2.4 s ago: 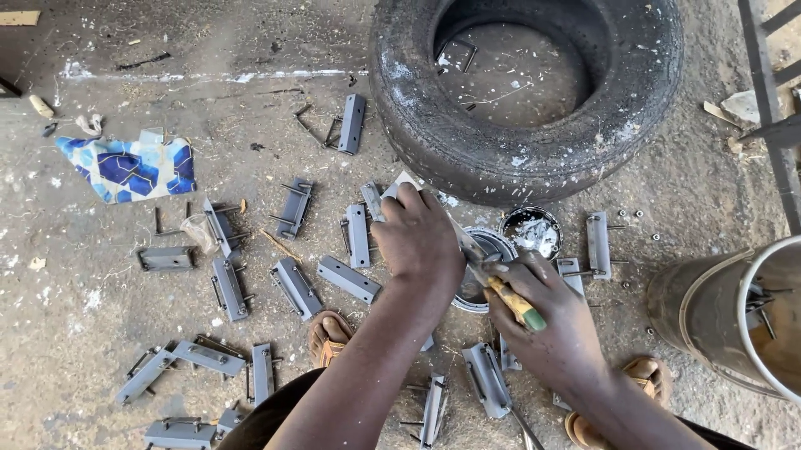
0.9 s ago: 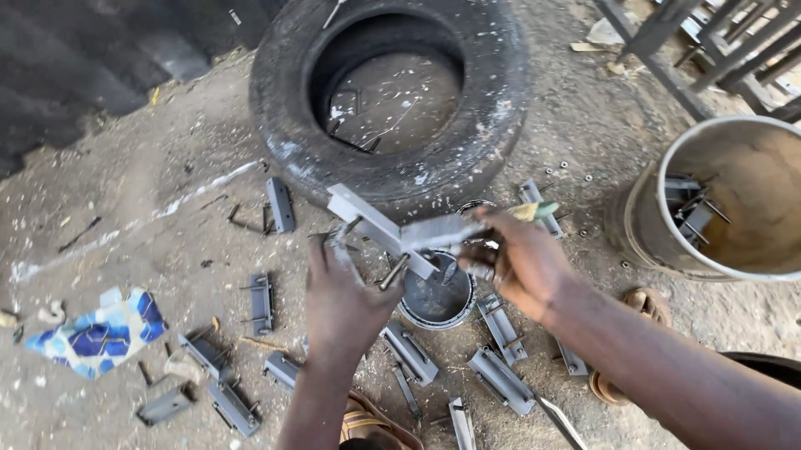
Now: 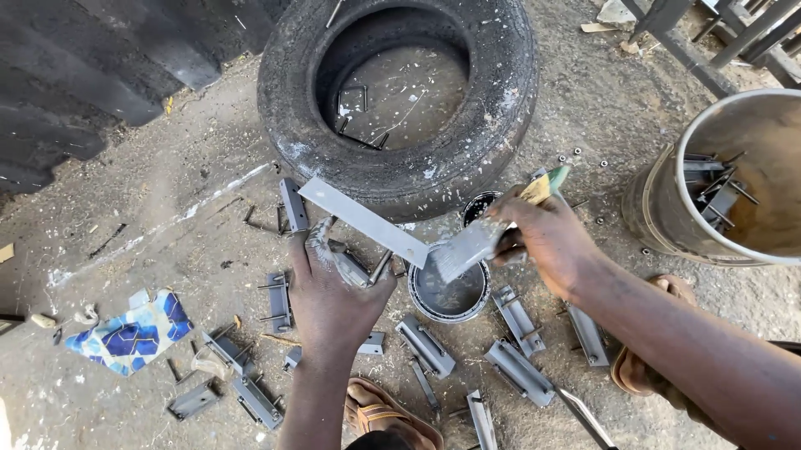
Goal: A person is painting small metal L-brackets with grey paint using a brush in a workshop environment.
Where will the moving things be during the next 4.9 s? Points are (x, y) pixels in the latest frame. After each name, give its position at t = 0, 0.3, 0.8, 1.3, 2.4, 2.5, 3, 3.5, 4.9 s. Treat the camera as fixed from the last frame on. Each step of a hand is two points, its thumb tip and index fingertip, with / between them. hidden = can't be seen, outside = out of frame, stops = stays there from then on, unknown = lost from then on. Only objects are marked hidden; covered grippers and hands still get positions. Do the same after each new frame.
paint brush with green-tipped handle: (501, 225) (498, 174) (507, 230) (531, 212) (401, 258) (401, 256) (375, 266) (519, 232) (531, 235)
grey painted L-bracket with U-bolt: (363, 221) (414, 230) (357, 223) (364, 240) (253, 307) (251, 310) (248, 300) (346, 267) (429, 242)
flat metal strip with two bolts: hidden hidden hidden hidden (289, 260) (289, 260) (340, 253) (415, 243) (480, 212)
left hand: (383, 277)/(313, 229) (425, 288)/(368, 240) (369, 280)/(313, 236) (389, 278)/(312, 242) (275, 334)/(200, 311) (271, 347)/(196, 315) (275, 330)/(190, 303) (371, 318)/(298, 254) (439, 310)/(387, 223)
right hand: (491, 213)/(491, 213) (507, 169)/(497, 164) (497, 220)/(494, 222) (516, 204)/(521, 212) (344, 314)/(352, 310) (345, 312)/(354, 306) (361, 289)/(372, 272) (473, 234)/(484, 225) (478, 222)/(457, 218)

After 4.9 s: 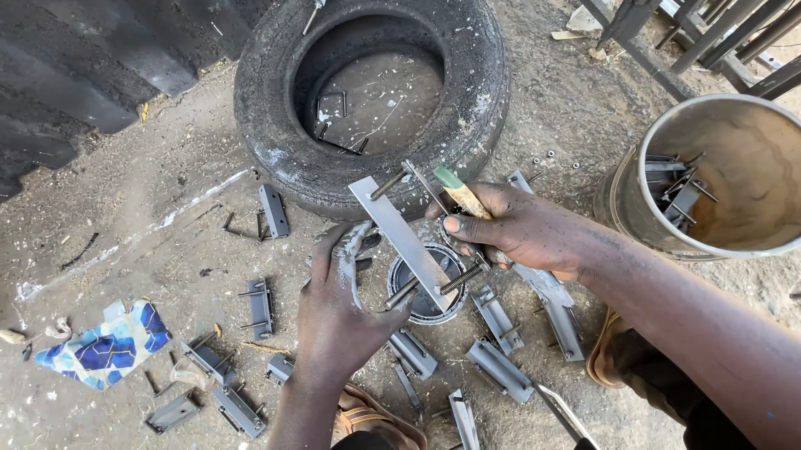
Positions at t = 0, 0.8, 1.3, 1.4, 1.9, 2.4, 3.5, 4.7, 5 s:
paint brush with green-tipped handle: (498, 234) (496, 237) (498, 239) (495, 242) (489, 239) (488, 243) (487, 248) (475, 257) (476, 245)
grey painted L-bracket with U-bolt: (403, 243) (405, 246) (408, 244) (408, 246) (404, 246) (405, 248) (397, 249) (400, 256) (387, 259)
flat metal strip with two bolts: (446, 212) (446, 215) (445, 217) (444, 219) (443, 218) (440, 221) (435, 224) (412, 250) (393, 248)
left hand: (414, 308)/(362, 225) (408, 308)/(369, 230) (414, 308)/(362, 233) (411, 312)/(363, 233) (415, 305)/(365, 231) (410, 308)/(373, 234) (414, 306)/(363, 231) (416, 305)/(381, 243) (407, 299)/(358, 246)
right hand: (448, 222)/(430, 219) (444, 226)/(429, 221) (445, 224)/(430, 219) (440, 232)/(423, 231) (441, 230)/(436, 226) (439, 233)/(445, 232) (438, 235)/(431, 232) (425, 249)/(425, 233) (439, 250)/(438, 237)

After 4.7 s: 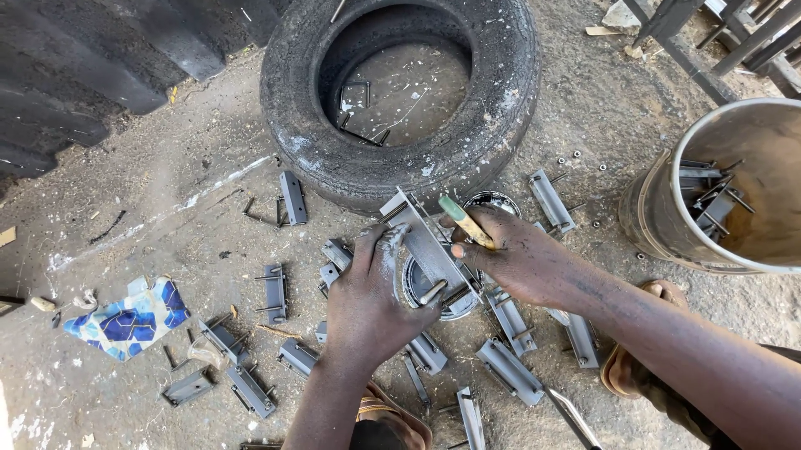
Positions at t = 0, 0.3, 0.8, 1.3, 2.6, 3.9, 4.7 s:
paint brush with green-tipped handle: (498, 255) (500, 244) (474, 271) (466, 298) (322, 294) (319, 291) (421, 337)
grey painted L-bracket with U-bolt: (423, 250) (412, 250) (311, 291) (303, 314) (241, 288) stops
flat metal strip with two bolts: (439, 244) (422, 239) (306, 278) (299, 308) (223, 292) stops
grey painted L-bracket with bolts: (275, 292) (275, 292) (275, 292) (275, 292) (290, 283) (292, 293) (291, 300)
left hand: (434, 300)/(403, 236) (425, 293)/(379, 238) (326, 311)/(280, 304) (319, 319)/(285, 312) (301, 290)/(293, 297) (271, 292)/(287, 285) (311, 360)/(315, 364)
right hand: (448, 244)/(448, 229) (462, 246)/(460, 233) (422, 265)/(426, 260) (447, 308)/(448, 312) (303, 294)/(306, 282) (292, 287)/(303, 287) (392, 334)/(413, 313)

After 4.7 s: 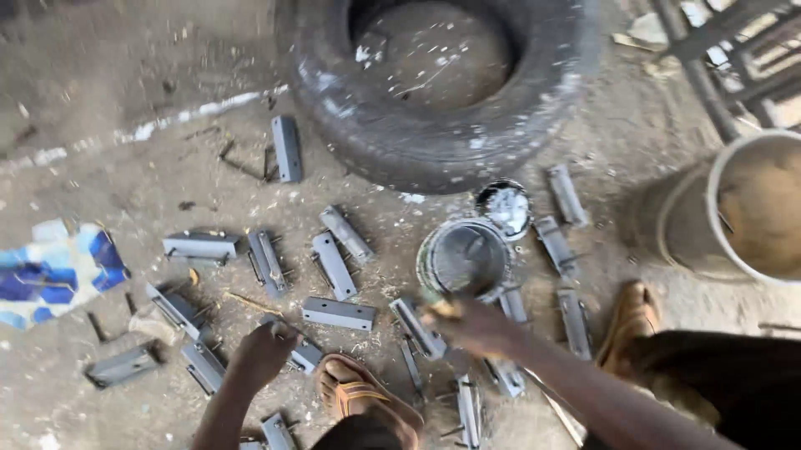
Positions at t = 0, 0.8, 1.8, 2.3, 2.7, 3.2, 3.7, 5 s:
paint brush with green-tipped handle: (447, 319) outside outside (697, 214) outside outside outside (629, 245)
unpainted L-bracket with U-bolt: hidden hidden hidden hidden outside outside outside (565, 188)
bare metal strip with two bolts: hidden hidden hidden hidden hidden hidden outside (590, 213)
left hand: (294, 336)/(295, 341) (607, 431)/(556, 422) unknown
right hand: (422, 313)/(431, 292) outside (780, 241)/(767, 247) (685, 228)/(688, 234) outside outside outside (584, 211)/(584, 208)

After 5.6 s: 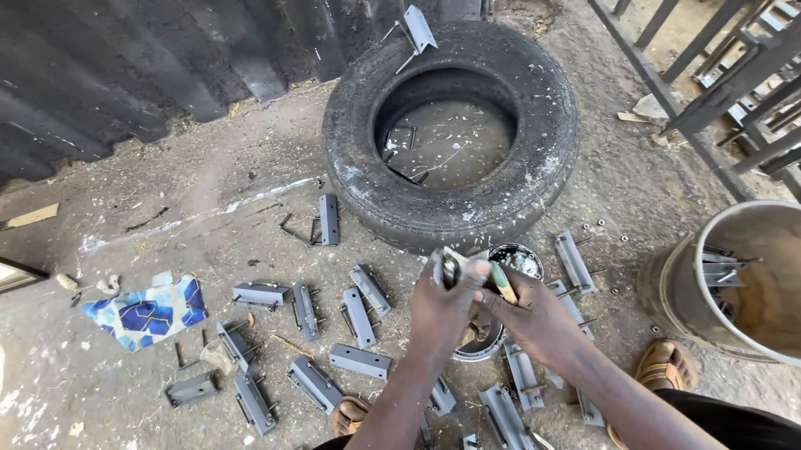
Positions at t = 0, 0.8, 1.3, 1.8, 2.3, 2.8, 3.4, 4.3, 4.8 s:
paint brush with green-tipped handle: (516, 302) (534, 285) (524, 269) (529, 282) (513, 297) (538, 265) (536, 295) (541, 299) (538, 288)
unpainted L-bracket with U-bolt: (463, 281) (490, 308) (490, 253) (477, 252) (474, 251) (478, 268) (477, 258) (493, 253) (484, 252)
bare metal strip with two bolts: (504, 285) (507, 309) (500, 257) (499, 268) (482, 273) (523, 270) (517, 295) (524, 288) (521, 278)
left hand: (490, 271)/(467, 274) (469, 276)/(480, 282) (479, 257)/(481, 258) (464, 258)/(464, 249) (462, 277)/(454, 266) (495, 252)/(483, 264) (495, 253)/(472, 261) (482, 243)/(485, 254) (491, 253)/(480, 262)
right hand: (476, 300)/(477, 299) (509, 276)/(507, 285) (495, 295)/(517, 283) (483, 262)/(482, 262) (491, 293)/(493, 298) (481, 258)/(496, 258) (486, 263)/(496, 275) (484, 270)/(490, 278) (503, 277)/(508, 285)

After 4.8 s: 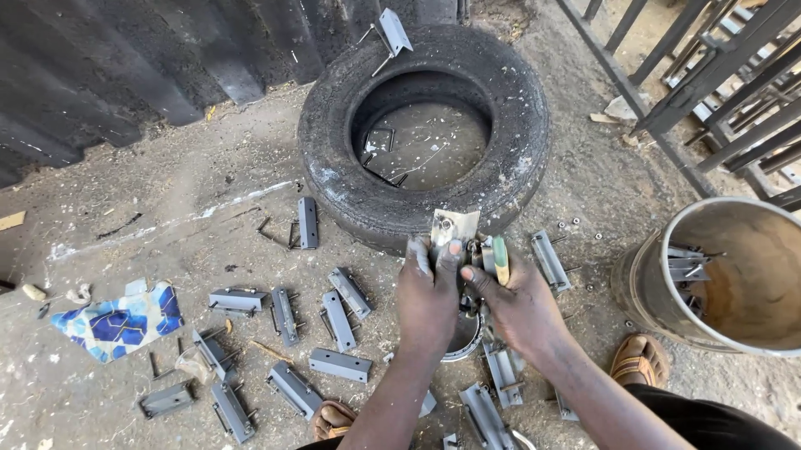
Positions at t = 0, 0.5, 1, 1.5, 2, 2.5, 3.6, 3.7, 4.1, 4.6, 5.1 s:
paint brush with green-tipped handle: (504, 288) (497, 278) (540, 297) (537, 285) (571, 257) (558, 258) (555, 249) (557, 250) (554, 257) (499, 305) (511, 279)
unpainted L-bracket with U-bolt: (452, 252) (449, 248) (386, 272) (431, 293) (489, 281) (483, 281) (485, 269) (487, 271) (449, 272) (437, 261) (442, 255)
bare metal strip with two bolts: (488, 278) (483, 273) (522, 293) (517, 278) (557, 251) (543, 254) (536, 259) (537, 260) (541, 253) (456, 272) (496, 274)
left hand: (458, 254)/(449, 263) (459, 246)/(450, 248) (360, 238)/(392, 249) (397, 268)/(464, 253) (421, 244)/(498, 250) (482, 280)/(501, 276) (459, 277)/(478, 275) (433, 259)/(493, 262) (462, 256)/(453, 251) (420, 240)/(434, 264) (455, 249)/(447, 251)
right hand: (470, 277)/(475, 285) (460, 284)/(457, 265) (491, 275)/(499, 279) (480, 274)/(481, 252) (518, 238)/(535, 245) (506, 245)/(508, 223) (509, 226)/(511, 216) (519, 226)/(514, 214) (507, 233)/(512, 229) (456, 311)/(463, 304) (458, 272)/(472, 255)

